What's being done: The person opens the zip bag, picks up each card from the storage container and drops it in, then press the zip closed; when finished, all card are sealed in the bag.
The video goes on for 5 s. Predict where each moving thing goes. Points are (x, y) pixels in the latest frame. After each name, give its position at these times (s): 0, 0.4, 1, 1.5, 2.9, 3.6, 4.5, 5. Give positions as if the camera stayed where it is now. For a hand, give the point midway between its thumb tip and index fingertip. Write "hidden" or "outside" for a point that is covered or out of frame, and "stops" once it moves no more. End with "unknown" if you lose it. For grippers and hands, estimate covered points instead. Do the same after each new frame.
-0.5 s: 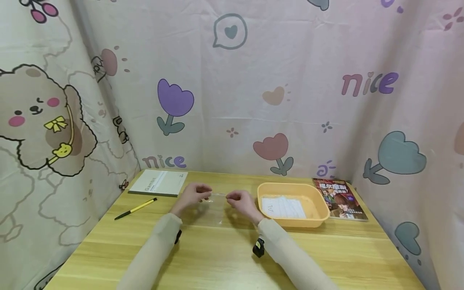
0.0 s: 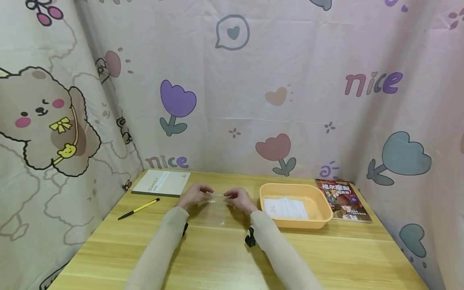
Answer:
clear zip bag: (213, 211) (215, 211) (216, 221) (218, 221) (230, 210) (239, 204) stops
left hand: (206, 197) (203, 198) (205, 207) (207, 209) (224, 196) (232, 194) (235, 195) (231, 194)
right hand: (220, 200) (219, 200) (220, 207) (222, 208) (227, 205) (236, 203) (236, 201) (242, 197)

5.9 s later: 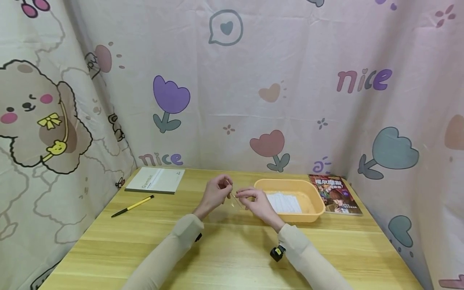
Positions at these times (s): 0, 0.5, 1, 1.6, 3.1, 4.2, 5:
clear zip bag: (233, 201) (232, 198) (233, 197) (235, 197) (236, 192) stops
right hand: (232, 199) (234, 203) (236, 200) (238, 197) (259, 193) (269, 203) (271, 189)

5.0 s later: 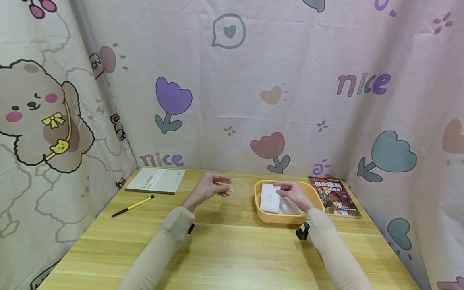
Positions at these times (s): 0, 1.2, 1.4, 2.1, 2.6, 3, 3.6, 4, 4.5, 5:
white paper card: (270, 198) (265, 177) (263, 173) (250, 166) (245, 171) (243, 175) (241, 180) (240, 183) (239, 192) (239, 193)
right hand: (271, 190) (270, 171) (270, 167) (258, 162) (250, 167) (248, 168) (242, 175) (241, 178) (242, 180) (248, 181)

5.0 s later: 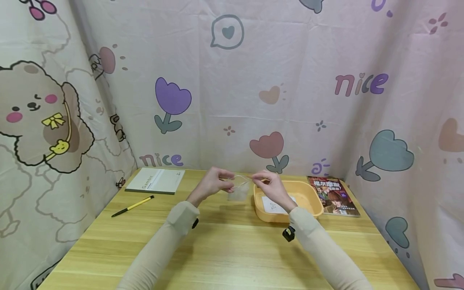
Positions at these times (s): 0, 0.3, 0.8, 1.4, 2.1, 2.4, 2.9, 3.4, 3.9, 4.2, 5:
white paper card: (272, 205) (272, 205) (272, 205) (272, 205) (273, 205) (273, 202) (273, 199) (273, 196) (270, 191) (268, 185) (264, 174)
right hand: (247, 180) (253, 183) (265, 191) (272, 201) (273, 205) (273, 202) (274, 193) (274, 188) (272, 182) (271, 176) (269, 167)

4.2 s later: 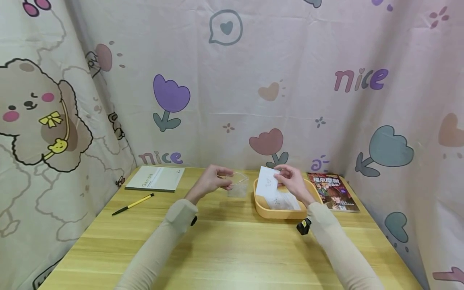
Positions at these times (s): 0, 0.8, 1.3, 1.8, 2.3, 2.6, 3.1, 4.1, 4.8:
white paper card: (268, 182) (263, 172) (258, 167) (250, 162) (246, 166) (243, 169) (240, 175) (238, 184) (237, 190)
right hand: (270, 173) (268, 164) (264, 159) (259, 158) (254, 161) (249, 163) (243, 168) (241, 179) (243, 178)

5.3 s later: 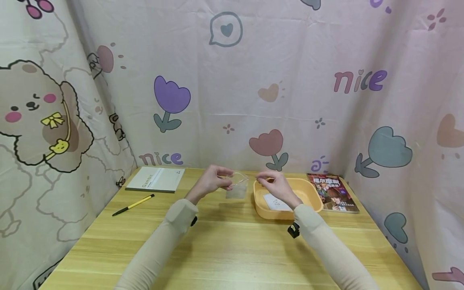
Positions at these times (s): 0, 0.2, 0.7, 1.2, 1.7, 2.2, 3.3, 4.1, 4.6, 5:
right hand: (252, 180) (258, 181) (269, 188) (273, 198) (272, 201) (272, 201) (273, 200) (277, 198) (273, 199) (268, 204)

